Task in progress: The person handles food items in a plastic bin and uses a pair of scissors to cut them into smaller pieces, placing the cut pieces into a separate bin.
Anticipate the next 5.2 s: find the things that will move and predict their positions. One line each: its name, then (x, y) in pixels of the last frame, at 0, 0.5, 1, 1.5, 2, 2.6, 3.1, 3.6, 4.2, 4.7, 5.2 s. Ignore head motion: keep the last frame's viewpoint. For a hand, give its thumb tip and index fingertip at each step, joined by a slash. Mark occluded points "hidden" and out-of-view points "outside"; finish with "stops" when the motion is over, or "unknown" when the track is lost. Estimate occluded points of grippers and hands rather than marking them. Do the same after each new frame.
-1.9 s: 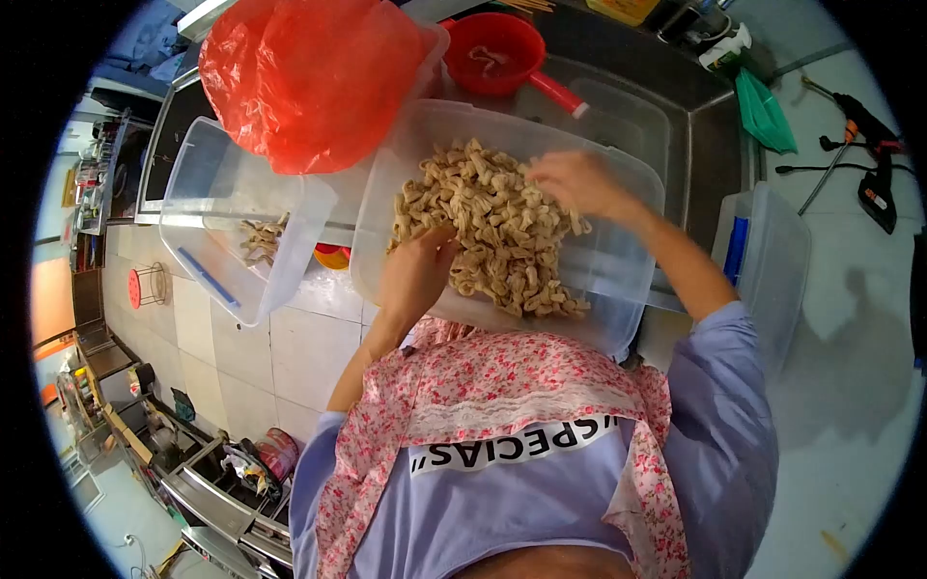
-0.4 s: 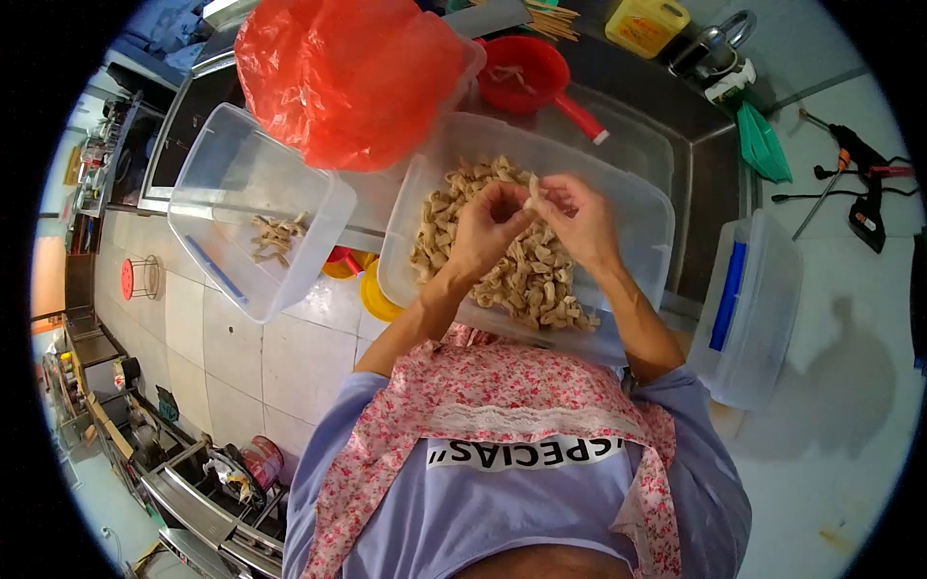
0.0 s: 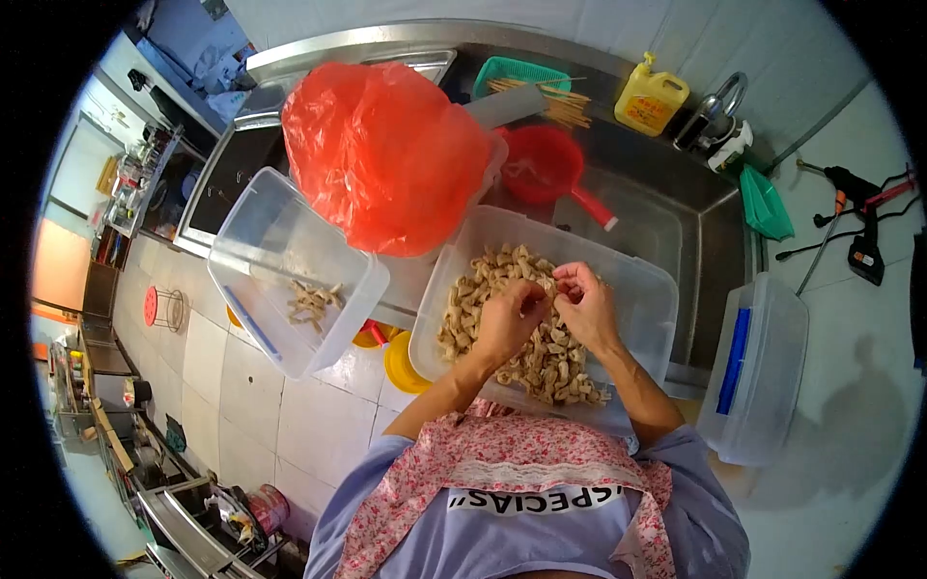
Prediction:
bunch of long beige food strips: (547, 294) (551, 300) (552, 305) (554, 286) (549, 292) (544, 297) (528, 275) (525, 269) (524, 283) (546, 258) (588, 250)
left hand: (545, 306)/(540, 294) (547, 314)/(542, 305) (540, 298)/(547, 296) (552, 303)/(548, 286) (547, 303)/(542, 273) (542, 306)/(534, 298) (526, 283)/(523, 272) (518, 269)/(525, 274) (518, 271)/(531, 273) (533, 254)/(557, 265) (534, 310)/(551, 298)
right hand: (560, 294)/(559, 274) (561, 295)/(558, 280) (560, 304)/(555, 289) (556, 295)/(562, 284) (560, 297)/(559, 292) (554, 298)/(559, 292) (563, 299)/(555, 291) (611, 306)/(608, 299) (532, 284)/(540, 273) (560, 224)/(552, 218) (633, 194)/(621, 190)

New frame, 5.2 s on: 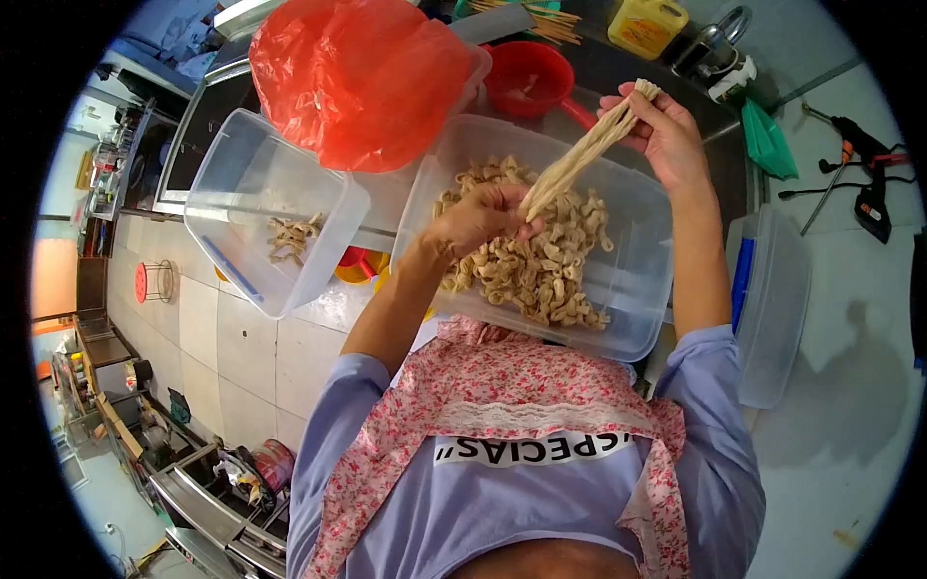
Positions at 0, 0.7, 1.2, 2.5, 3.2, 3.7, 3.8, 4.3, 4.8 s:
bunch of long beige food strips: (584, 152) (529, 186) (502, 198) (487, 190) (486, 197) (501, 193) (509, 192) (529, 193) (536, 207)
red-handled scissors: hidden hidden hidden (579, 61) (627, 147) (649, 198) (657, 186) (641, 223) (616, 259)
left hand: (525, 220)/(544, 207) (526, 211)/(517, 193) (520, 198)/(524, 213) (505, 198)/(507, 199) (502, 198)/(505, 203) (493, 168)/(505, 162) (508, 169)/(519, 158) (537, 195)/(551, 177) (546, 196)/(556, 182)
right hand: (633, 93)/(619, 90) (547, 173)/(539, 158) (586, 60)/(583, 53) (593, 82)/(592, 49) (624, 225)/(637, 223) (633, 215)/(641, 209) (651, 199)/(659, 192) (647, 268)/(644, 206) (642, 292)/(608, 261)

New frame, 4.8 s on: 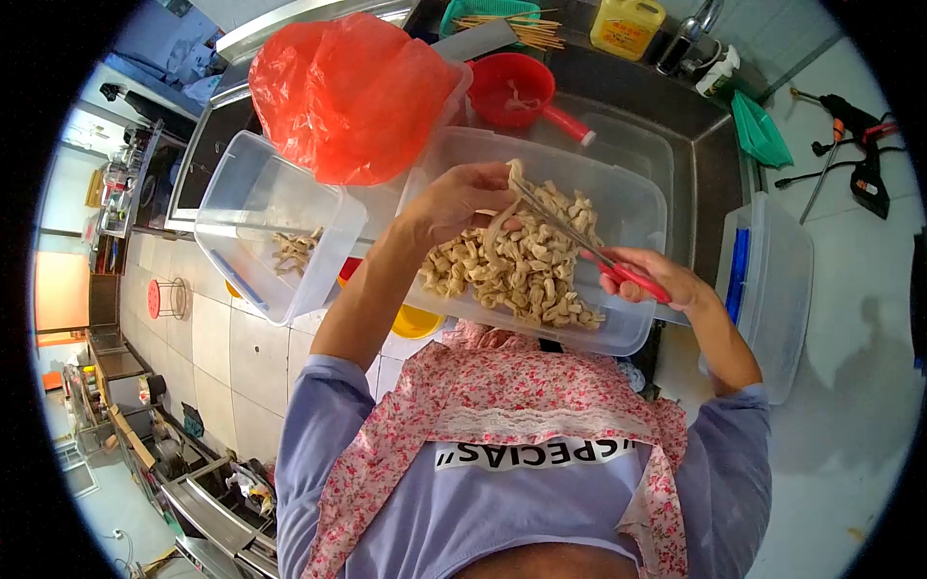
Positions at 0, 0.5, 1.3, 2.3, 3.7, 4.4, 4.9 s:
bunch of long beige food strips: (508, 206) (505, 188) (515, 187) (504, 177) (488, 176) (499, 158) (507, 185)
red-handled scissors: (594, 252) (592, 241) (588, 230) (580, 219) (616, 230) (594, 226) (592, 215)
left hand: (516, 194)/(528, 181) (483, 159)/(502, 151) (511, 181)/(528, 190) (500, 200)/(503, 199) (489, 167)/(498, 180) (499, 142)/(515, 157) (465, 148)/(487, 139)
right hand: (618, 281)/(589, 256) (654, 267)/(586, 252) (630, 253)/(581, 245) (639, 240)/(579, 238) (615, 269)/(611, 224) (633, 290)/(598, 217) (637, 263)/(594, 223)

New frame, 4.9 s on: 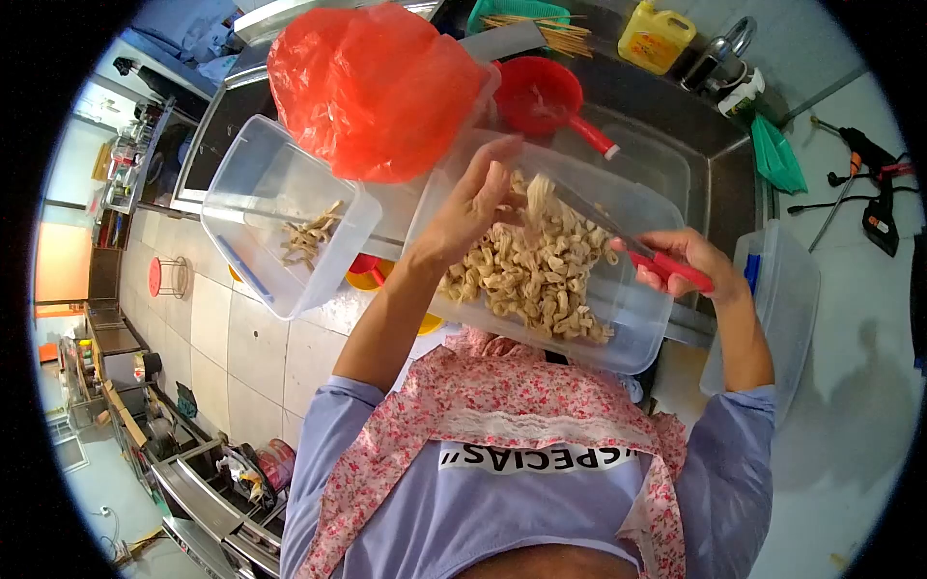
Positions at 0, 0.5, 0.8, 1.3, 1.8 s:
bunch of long beige food strips: (537, 200) (536, 174) (543, 166) (541, 166) (513, 162)
red-handled scissors: (620, 239) (628, 202) (625, 203) (613, 216) (643, 225)
left hand: (500, 159)/(519, 150) (521, 166)/(557, 181) (529, 173)/(558, 184) (531, 179)/(551, 178) (512, 161)/(532, 160)
right hand: (662, 292)/(619, 245) (693, 239)/(615, 226) (691, 232)/(615, 219) (681, 259)/(605, 230) (662, 260)/(629, 226)

